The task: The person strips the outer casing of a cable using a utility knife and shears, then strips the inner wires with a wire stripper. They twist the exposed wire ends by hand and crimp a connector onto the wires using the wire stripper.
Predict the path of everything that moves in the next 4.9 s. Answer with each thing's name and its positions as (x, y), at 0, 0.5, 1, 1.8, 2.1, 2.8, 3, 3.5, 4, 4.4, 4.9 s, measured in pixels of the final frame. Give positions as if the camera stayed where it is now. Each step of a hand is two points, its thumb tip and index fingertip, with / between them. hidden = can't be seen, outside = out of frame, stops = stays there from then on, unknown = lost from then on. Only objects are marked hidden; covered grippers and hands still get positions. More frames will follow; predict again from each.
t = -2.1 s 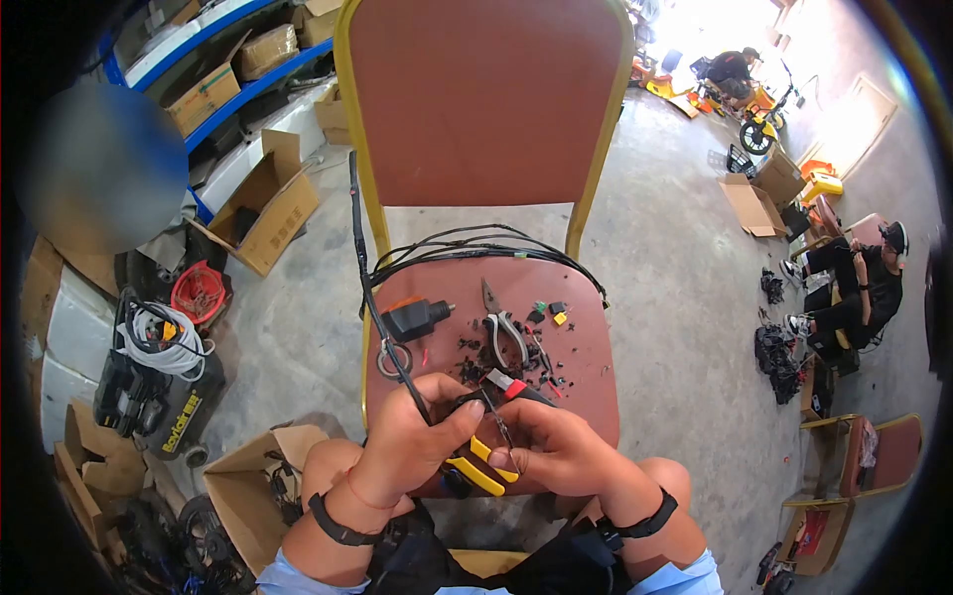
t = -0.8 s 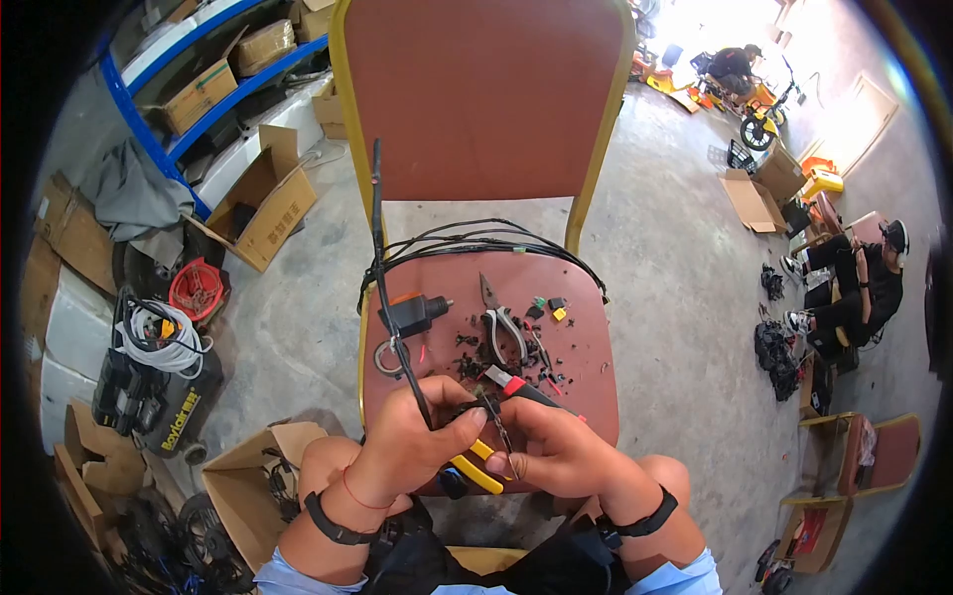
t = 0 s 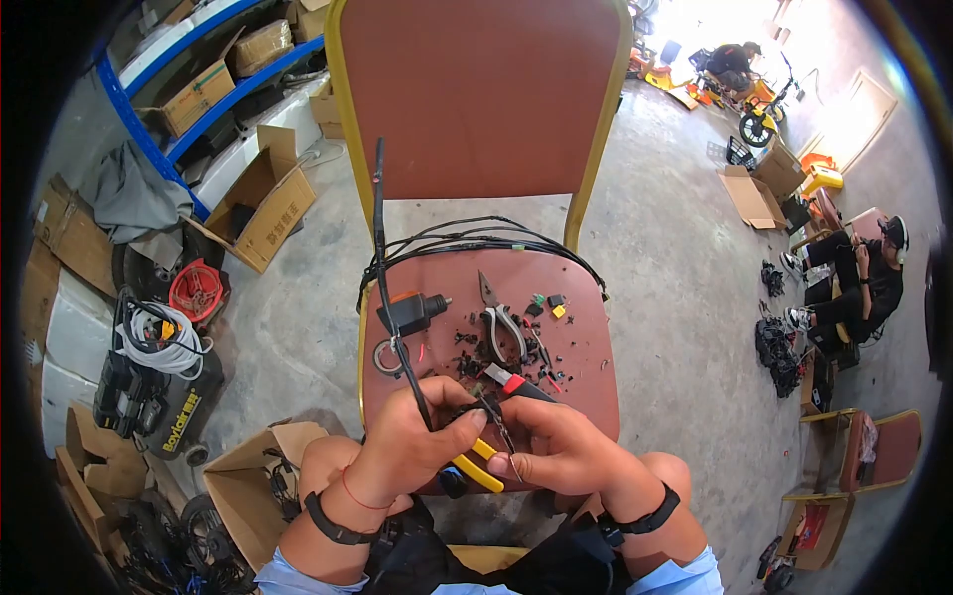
black sheathed cable with connectors: (395, 327) (397, 328) (397, 329) (405, 331) (416, 335) (426, 335) (414, 325) (396, 367) (384, 423) (439, 386) (427, 374)
small metal scissors: (499, 424) (500, 425) (499, 424) (498, 424) (501, 428) (529, 422) (564, 371) (556, 426) (573, 445) (617, 413) (563, 422)
left hand: (480, 416)/(478, 409) (482, 421)/(480, 413) (482, 421)/(480, 413) (480, 424)/(478, 417) (487, 431)/(484, 423) (495, 432)/(489, 429) (494, 416)/(491, 412) (504, 431)/(494, 423) (501, 489)/(491, 473) (520, 481)/(523, 463) (520, 443)/(511, 424)
right hand: (493, 467)/(491, 426) (494, 469)/(494, 431) (492, 467)/(496, 435) (494, 468)/(497, 436) (500, 472)/(503, 442) (515, 436)/(516, 419) (541, 394)/(538, 375) (524, 456)/(525, 412) (537, 484)/(532, 446) (592, 443)/(583, 415) (549, 454)/(540, 431)

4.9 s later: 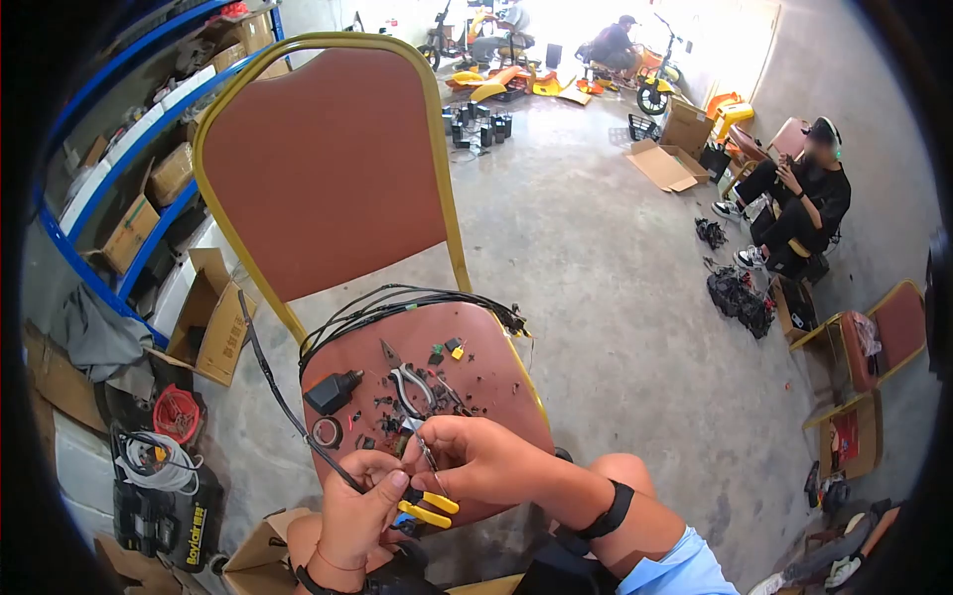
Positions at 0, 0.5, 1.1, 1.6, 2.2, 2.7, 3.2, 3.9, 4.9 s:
black sheathed cable with connectors: (305, 436) (316, 426) (278, 444) (264, 442) (256, 441) (261, 438) (258, 436) (258, 432) (264, 428)
small metal scissors: (427, 454) (450, 448) (428, 461) (405, 466) (385, 488) (384, 489) (381, 481) stops
left hand: (401, 478)/(396, 464) (420, 505)/(416, 480) (354, 470)/(352, 462) (335, 460)/(336, 454) (323, 461)/(330, 452) (344, 462)/(344, 456) (340, 462)/(342, 455) (344, 461)/(345, 454) (350, 469)/(350, 459)
right hand: (421, 483)/(409, 465) (430, 472)/(424, 454) (419, 487)/(412, 462) (397, 499)/(394, 472) (375, 531)/(379, 489) (373, 530)/(376, 488) (377, 526)/(382, 489) stops

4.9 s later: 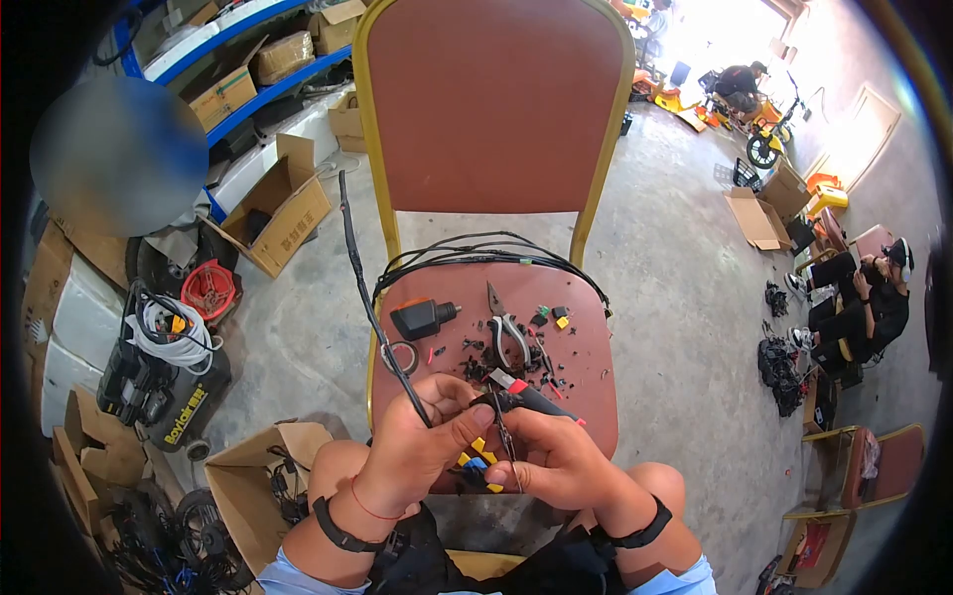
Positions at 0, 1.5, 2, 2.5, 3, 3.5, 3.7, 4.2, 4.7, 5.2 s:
black sheathed cable with connectors: (381, 338) hidden (392, 332) (393, 333) (389, 335) (403, 352) (402, 356) (378, 376) (374, 364) (372, 384)
small metal scissors: (503, 431) (508, 432) (510, 433) (511, 437) (559, 370) (559, 399) (576, 404) (551, 417) (541, 395) (554, 415)
right hand: (489, 477)/(490, 441) (496, 477)/(499, 444) (497, 475)/(501, 446) (495, 478)/(499, 449) (533, 390)/(531, 373) (526, 428)/(536, 388) (549, 429)/(554, 388) (521, 442)/(523, 399) (508, 421)/(509, 390) (519, 440)/(525, 409)

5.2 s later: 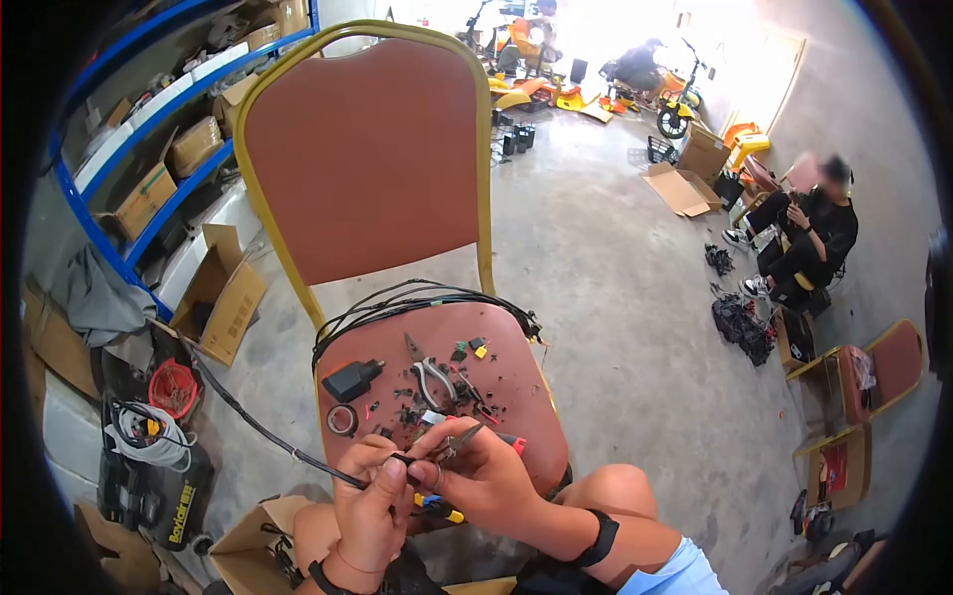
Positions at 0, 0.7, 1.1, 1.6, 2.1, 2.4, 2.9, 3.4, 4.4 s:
black sheathed cable with connectors: (289, 448) (317, 430) (326, 414) (329, 409) (285, 426) (284, 417) stops
small metal scissors: (450, 446) (459, 436) (458, 440) (453, 436) (449, 428) (434, 453) (422, 473) stops
left hand: (393, 465)/(389, 458) (408, 476)/(406, 460) (425, 473)/(419, 455) (424, 478)/(423, 471) (374, 449)/(378, 441) (371, 441)/(382, 438) (380, 446)/(389, 447) (389, 449)/(393, 450) (387, 449)/(391, 450)
right hand: (422, 473)/(422, 446) (445, 468)/(437, 439) (452, 467)/(440, 446) (450, 471)/(433, 449) (446, 459)/(428, 428) (434, 484)/(429, 447) (431, 509)/(408, 472) (432, 511)/(413, 477) (426, 508)/(411, 480)

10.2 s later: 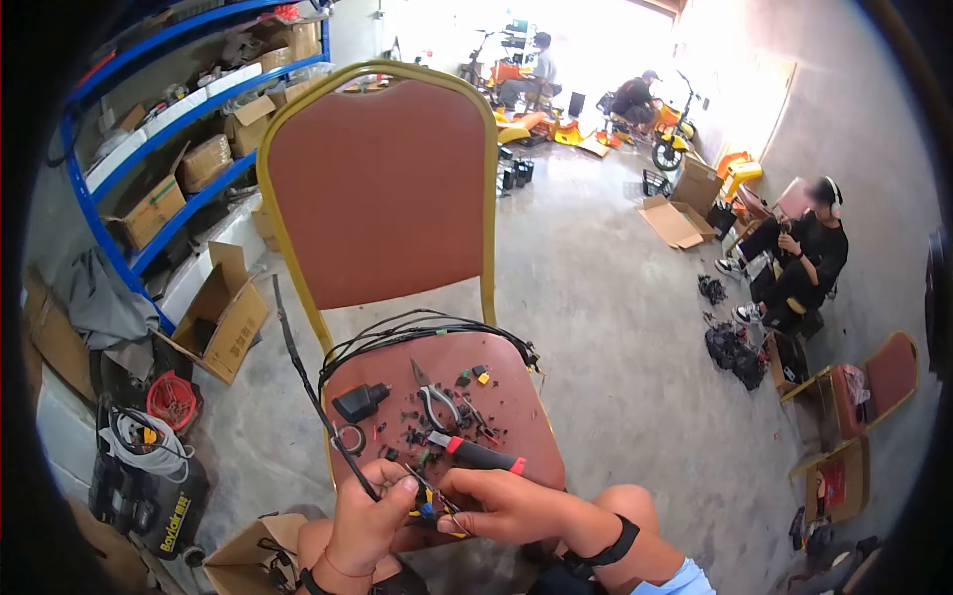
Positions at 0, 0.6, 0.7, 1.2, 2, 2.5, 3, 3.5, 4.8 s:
black sheathed cable with connectors: (329, 427) (337, 436) (336, 437) (325, 424) (345, 430) (345, 428) (316, 444) stops
small metal scissors: (435, 492) (440, 498) (439, 498) (484, 426) (466, 464) (479, 467) (477, 455) (473, 458) (445, 493)
left hand: (409, 482)/(410, 485) (417, 491)/(414, 490) (416, 489)/(413, 489) (417, 483)/(418, 479) (445, 498)/(418, 483) (446, 515)/(430, 488) (423, 490)/(416, 469) (429, 489)/(426, 475) (404, 474)/(407, 465)
right hand: (445, 526)/(443, 505) (454, 528)/(446, 505) (455, 526)/(446, 506) (467, 435)/(464, 437) (452, 492)/(442, 461) (462, 492)/(453, 469) (449, 477)/(453, 458) (448, 486)/(450, 461) (440, 530)/(431, 490)

